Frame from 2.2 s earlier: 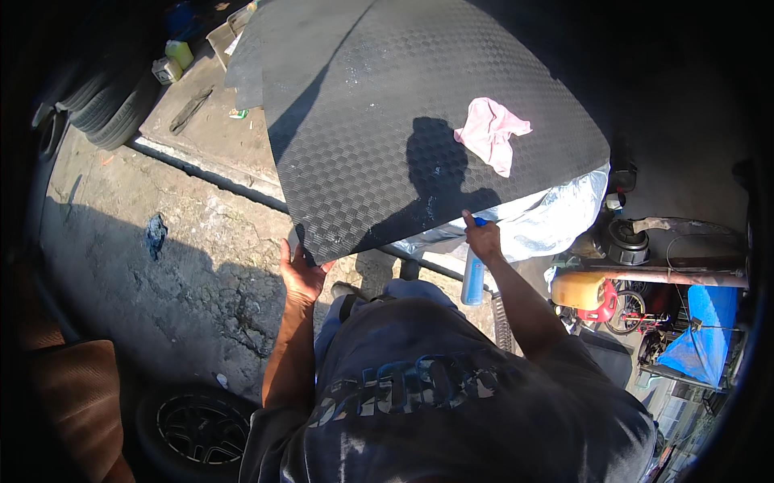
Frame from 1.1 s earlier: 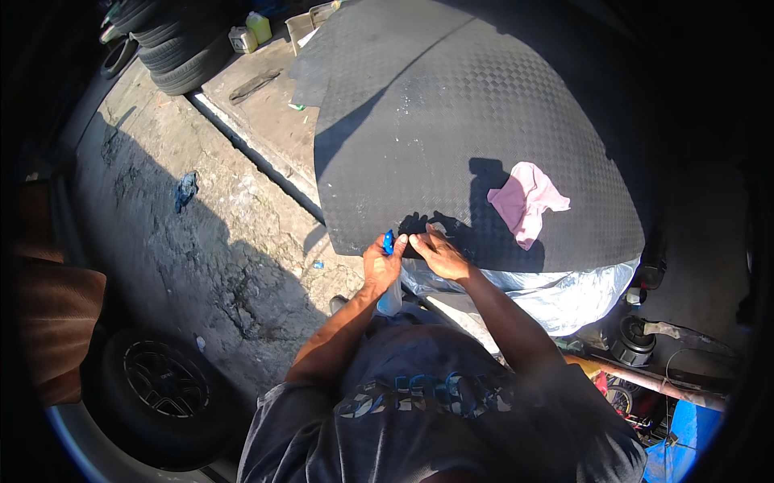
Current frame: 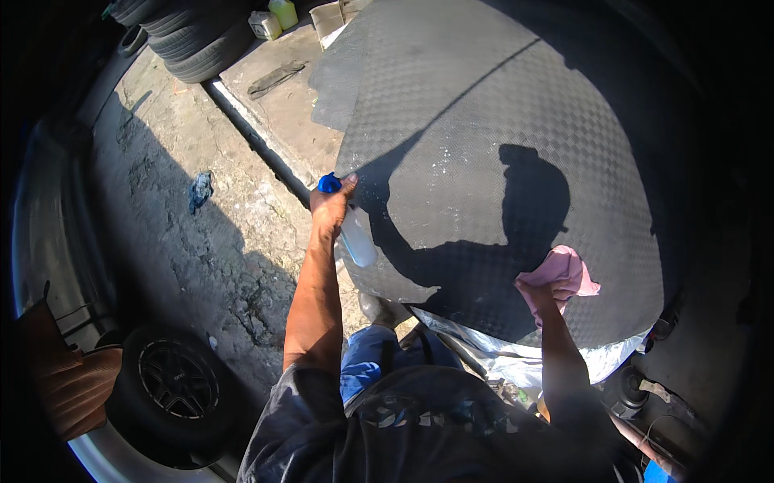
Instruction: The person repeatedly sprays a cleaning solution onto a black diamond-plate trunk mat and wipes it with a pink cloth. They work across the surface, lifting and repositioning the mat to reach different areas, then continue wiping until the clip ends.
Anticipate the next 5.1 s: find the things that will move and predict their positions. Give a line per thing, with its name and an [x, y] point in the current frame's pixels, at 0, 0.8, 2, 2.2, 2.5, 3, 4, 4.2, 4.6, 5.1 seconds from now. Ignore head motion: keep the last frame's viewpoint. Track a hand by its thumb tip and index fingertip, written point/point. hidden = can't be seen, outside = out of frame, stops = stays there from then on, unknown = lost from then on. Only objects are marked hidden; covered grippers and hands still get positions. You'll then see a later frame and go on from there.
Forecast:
spray bottle with blue trigger: [352, 227] [356, 282] [477, 297] [487, 280] [479, 269] [456, 278] [607, 203] [616, 211] [625, 215] [619, 195]
pink cloth: [558, 276] [558, 274] [563, 276] [563, 276] [563, 276] [563, 276] [478, 162] [449, 143] [473, 179] [507, 259]
left hand: [355, 174]/[347, 189] [347, 232]/[342, 251] [506, 247]/[485, 264] [505, 223]/[486, 241] [488, 209]/[473, 233] [449, 215]/[442, 239] [507, 157]/[494, 129] [447, 139]/[424, 116] [450, 178]/[441, 169] [522, 248]/[508, 221]

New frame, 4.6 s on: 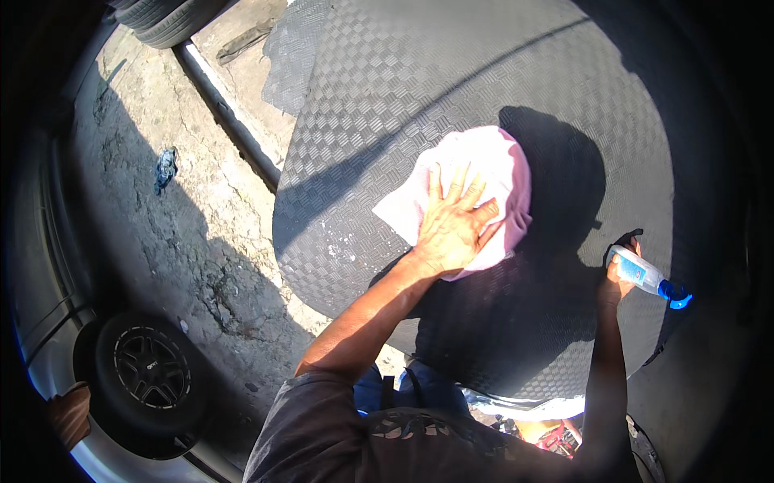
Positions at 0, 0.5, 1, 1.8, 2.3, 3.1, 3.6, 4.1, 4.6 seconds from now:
spray bottle with blue trigger: [646, 277] [646, 252] [657, 255] [654, 239] [661, 235] [677, 241] [664, 231] [660, 222] [668, 234]
pink cloth: [466, 197] [491, 312] [416, 238] [315, 312] [385, 268] [357, 280] [435, 347] [497, 373] [357, 266]
left hand: [434, 194]/[423, 178] [513, 307]/[502, 267] [419, 228]/[379, 204] [319, 333]/[327, 327] [409, 276]/[388, 256] [342, 265]/[347, 255] [466, 352]/[446, 336] [492, 365]/[465, 347] [339, 257]/[335, 252]
right hand: [612, 251]/[630, 240] [614, 235]/[630, 225] [624, 237]/[637, 226] [620, 228]/[625, 224] [623, 225]/[628, 222] [643, 225]/[646, 220] [624, 221]/[629, 219] [620, 217]/[626, 215] [634, 222]/[641, 213]

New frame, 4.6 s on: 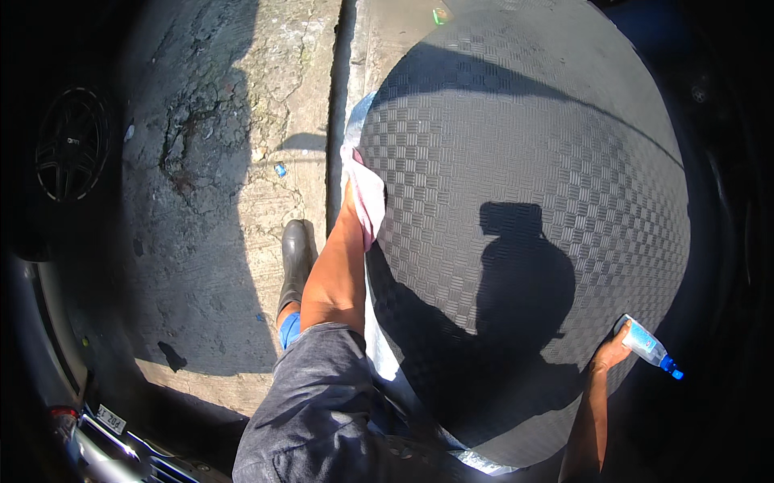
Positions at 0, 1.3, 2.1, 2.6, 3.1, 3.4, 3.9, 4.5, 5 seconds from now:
spray bottle with blue trigger: [647, 345] [652, 337] [644, 358] [633, 357] [643, 335] [636, 334] [623, 345] [616, 317] [474, 385]
pink cloth: [365, 193] [393, 311] [370, 116] [539, 180] [392, 272] [473, 357] [611, 254] [463, 244] [518, 420]
left hand: [364, 167]/[354, 164] [423, 344]/[400, 304] [404, 104]/[390, 87] [568, 207]/[577, 153] [449, 300]/[433, 259] [499, 385]/[509, 351] [605, 299]/[623, 271] [450, 238]/[447, 239] [512, 428]/[533, 410]
right hand: [628, 321]/[630, 321] [631, 312]/[628, 315] [625, 331]/[631, 328] [616, 327]/[625, 325] [622, 310]/[621, 314] [619, 308]/[622, 315] [608, 318]/[619, 319] [603, 305]/[612, 308] [401, 381]/[459, 367]

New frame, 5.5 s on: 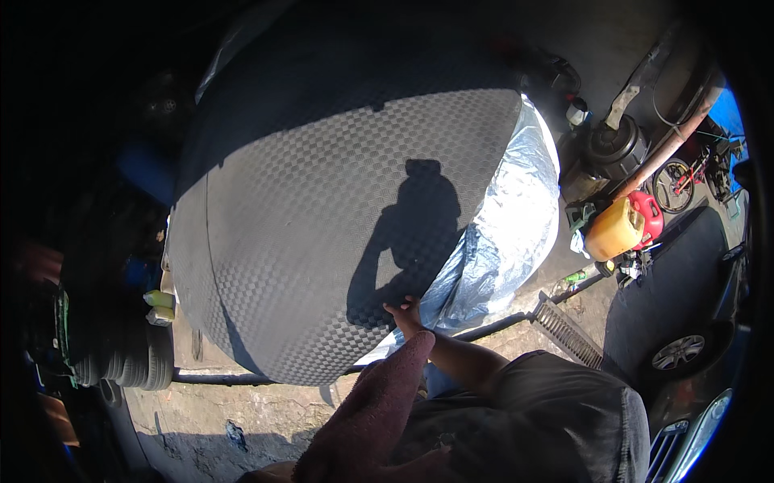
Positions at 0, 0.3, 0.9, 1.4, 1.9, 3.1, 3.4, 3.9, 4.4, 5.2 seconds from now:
spray bottle with blue trigger: [301, 380] [289, 415] outside [355, 409] [304, 396] [252, 377] [253, 341] [216, 329] [215, 327] [283, 369]
pink cloth: [375, 405] [404, 477] [271, 479] [345, 403] [380, 361] [310, 379] [269, 418] [280, 423] [270, 434] [282, 440]
black diamond-plate trunk mat: [345, 193] [344, 203] [360, 223] [331, 230] [340, 234] [319, 235] stops
right hand: [385, 301]/[410, 295] [394, 298]/[404, 296] [506, 285]/[512, 282] [381, 373]/[360, 380] [357, 347]/[363, 342] [232, 344]/[231, 340] [223, 324]/[240, 326] [188, 314]/[206, 315] [192, 314]/[204, 314] [253, 358]/[264, 354]

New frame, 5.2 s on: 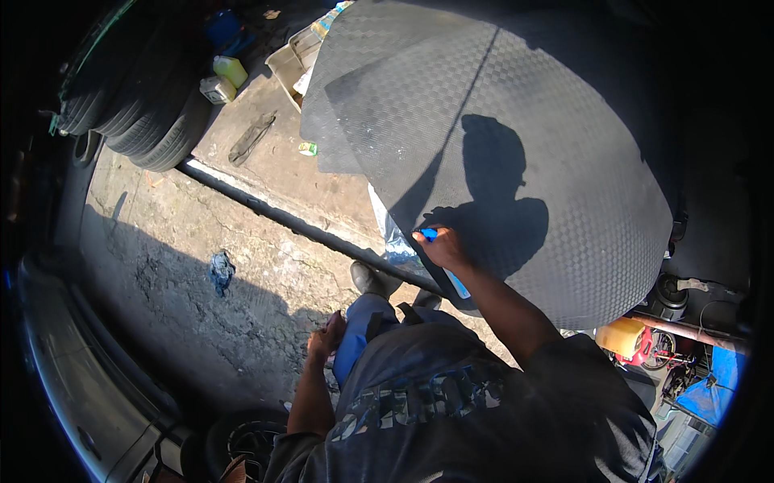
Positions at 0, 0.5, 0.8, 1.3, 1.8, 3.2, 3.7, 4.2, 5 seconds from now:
spray bottle with blue trigger: [450, 270] [461, 225] [442, 171] [420, 114] [472, 148] [459, 195] [419, 218] [426, 223] [423, 223]
pink cloth: [334, 330] [336, 325] [324, 309] [295, 301] [307, 285] [453, 164] [429, 183] [441, 185] [399, 242]
left hand: [335, 321]/[330, 333] [339, 318]/[335, 331] [324, 298]/[319, 309] [297, 288]/[297, 303] [303, 272]/[297, 281] [451, 229]/[454, 182] [435, 167]/[432, 178] [447, 180]/[434, 189] [408, 255]/[414, 239]
right hand: [414, 234]/[426, 237] [438, 179]/[446, 192] [417, 118]/[432, 134] [394, 65]/[411, 79] [454, 92]/[465, 112] [447, 183]/[464, 156] [430, 206]/[425, 195] [434, 199]/[430, 190] [422, 255]/[418, 219]

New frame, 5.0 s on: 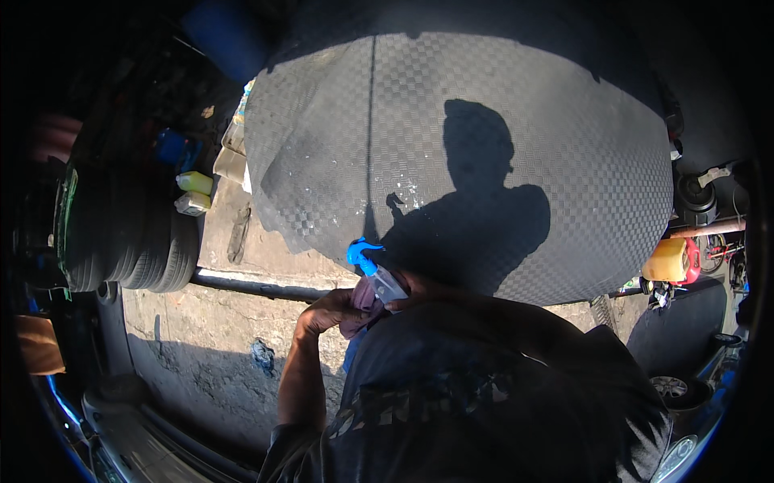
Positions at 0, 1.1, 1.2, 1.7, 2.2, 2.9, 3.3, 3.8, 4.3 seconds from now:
spray bottle with blue trigger: [380, 278] [382, 245] [368, 226] [380, 186] [351, 185] [353, 147] [389, 171] [426, 207] [485, 243]
pink cloth: [359, 308] [406, 218] [377, 199] [371, 141] [356, 160] [357, 121] [401, 126] [428, 156] [375, 245]
left hand: [369, 318]/[376, 296] [388, 199]/[380, 200] [361, 176]/[353, 180] [384, 151]/[376, 144] [353, 151]/[349, 152] [357, 107]/[350, 113] [407, 137]/[402, 136] [443, 161]/[435, 163] [364, 220]/[367, 223]
right hand: [386, 310]/[377, 273] [400, 255]/[393, 250] [425, 230]/[431, 223] [375, 226]/[397, 179] [350, 216]/[367, 156] [496, 175]/[517, 156] [494, 175]/[515, 156] [443, 204]/[455, 159] [473, 209]/[468, 208]

